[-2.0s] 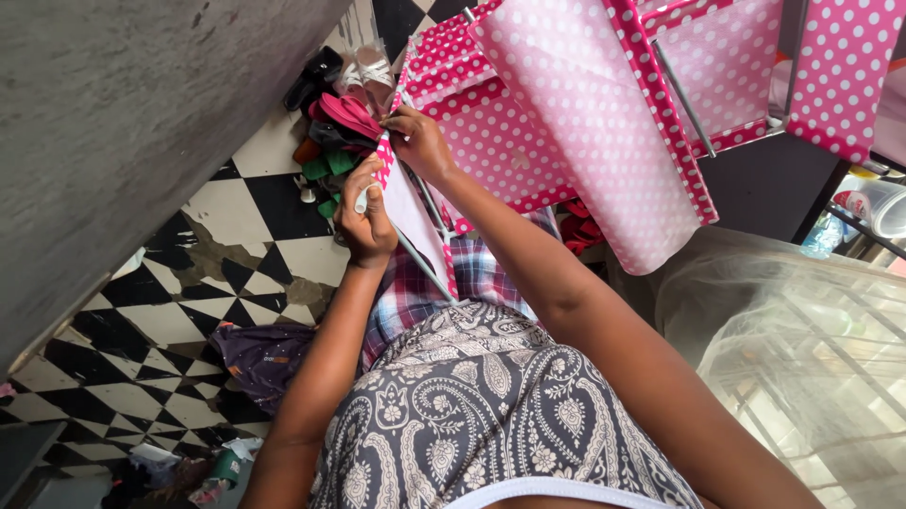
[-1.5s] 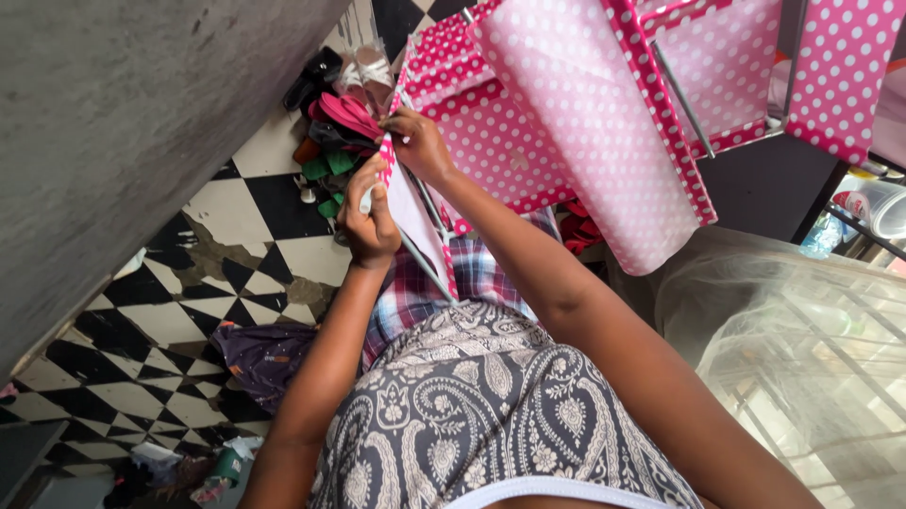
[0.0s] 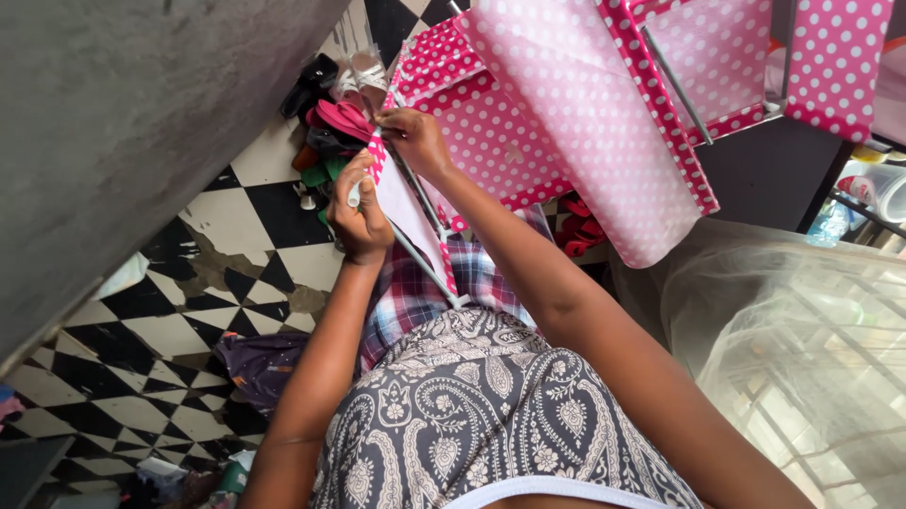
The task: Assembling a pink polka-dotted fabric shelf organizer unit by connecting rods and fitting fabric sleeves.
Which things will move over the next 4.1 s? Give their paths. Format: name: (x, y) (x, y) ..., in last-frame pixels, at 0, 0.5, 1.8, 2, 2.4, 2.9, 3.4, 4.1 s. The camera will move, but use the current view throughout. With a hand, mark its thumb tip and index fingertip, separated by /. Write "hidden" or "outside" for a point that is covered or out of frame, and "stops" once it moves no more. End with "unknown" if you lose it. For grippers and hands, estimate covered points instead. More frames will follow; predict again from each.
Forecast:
small pink polka-dot side panel with rod and white corners: (405, 212) (392, 205) (458, 259) (458, 257) (458, 255) (459, 255) (455, 253) (446, 246)
left hand: (365, 177)/(365, 164) (350, 166)/(351, 155) (442, 153)/(442, 159) stops
right hand: (386, 133)/(376, 117) (393, 144)/(384, 145) (436, 174)/(427, 184) (436, 174)/(425, 183) (438, 174)/(429, 183) (438, 176)/(431, 184) (435, 173)/(427, 184) (429, 175)/(423, 173)

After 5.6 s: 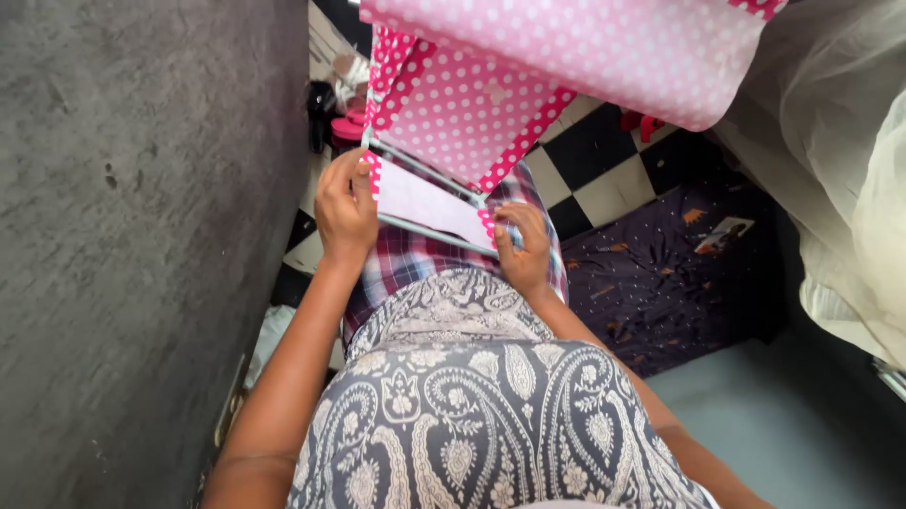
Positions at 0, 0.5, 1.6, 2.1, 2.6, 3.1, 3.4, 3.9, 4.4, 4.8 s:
small pink polka-dot side panel with rod and white corners: (429, 206) (423, 204) (403, 208) (406, 206) (410, 204) (408, 197) (412, 192) (381, 142) (372, 114) (360, 178)
long pink polka-dot fabric shelf with rods: (587, 35) (587, 35) (587, 35) (587, 35) (587, 35) (587, 35) (587, 35) (587, 35) outside outside
left hand: (365, 159)/(364, 151) (349, 160)/(360, 158) (341, 157)/(345, 174) (342, 157)/(342, 170) (348, 148)/(356, 169) (338, 141)/(337, 174) (337, 124)/(332, 160) (278, 105)/(261, 99) (410, 146)/(355, 132) (401, 131)/(372, 114)
right hand: (495, 224)/(499, 214) (493, 213)/(493, 208) (463, 211)/(457, 219) (464, 209)/(458, 218) (472, 213)/(460, 217) (473, 211)/(471, 210) (472, 207)/(472, 210) (524, 171)/(516, 167) (651, 33)/(651, 33) outside

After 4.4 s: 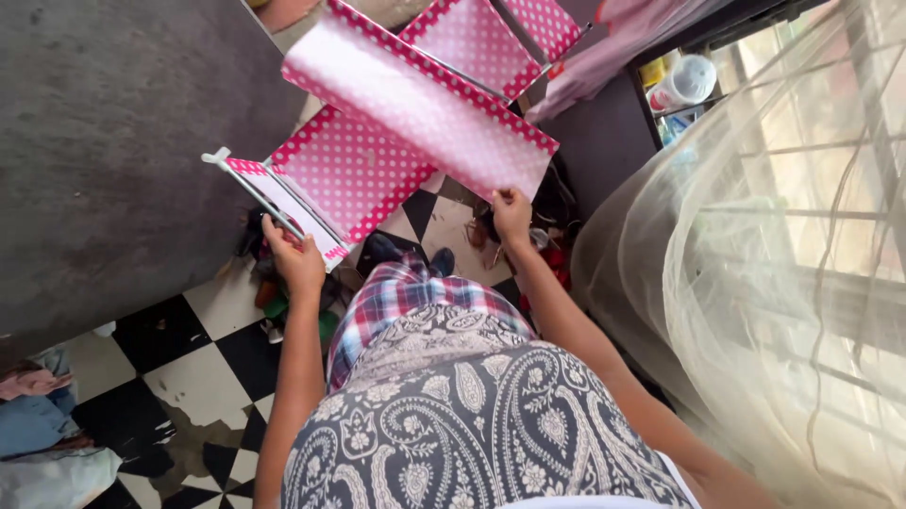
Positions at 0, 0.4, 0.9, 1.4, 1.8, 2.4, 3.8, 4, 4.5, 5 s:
small pink polka-dot side panel with rod and white corners: (283, 206) (258, 236) stops
long pink polka-dot fabric shelf with rods: (420, 107) (449, 107) (434, 108) (405, 138) (371, 119) (327, 75) (412, 120) stops
small white plastic connector: (360, 175) (360, 175) (360, 175) (360, 175) (360, 175) (340, 206) (254, 248) (282, 241) (380, 276) (521, 216)
left hand: (311, 239)/(264, 217) (303, 207)/(282, 187) (277, 217)/(272, 211) (317, 204)/(315, 197) (327, 179)/(325, 178) (357, 205)/(355, 201) (316, 197)/(326, 191) (332, 190)/(341, 187) (410, 230)/(404, 216) (483, 206)/(474, 197)
right hand: (495, 193)/(496, 195) (526, 134)/(527, 129) (534, 122)/(544, 102) (524, 138)/(525, 133) (530, 124)/(532, 118) (430, 101)/(432, 99) (393, 176)/(388, 173) (384, 179)/(364, 176) (430, 222)/(419, 213) (489, 205)/(480, 191)

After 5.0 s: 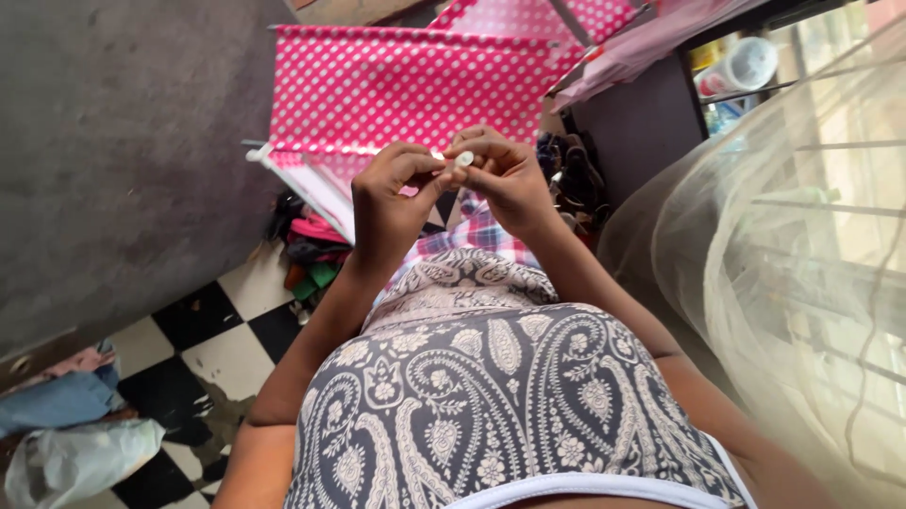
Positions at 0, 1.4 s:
small white plastic connector: (463, 160) (674, 8)
left hand: (453, 174)/(443, 162) (633, 9)/(632, 8)
right hand: (460, 173)/(451, 158) (679, 5)/outside

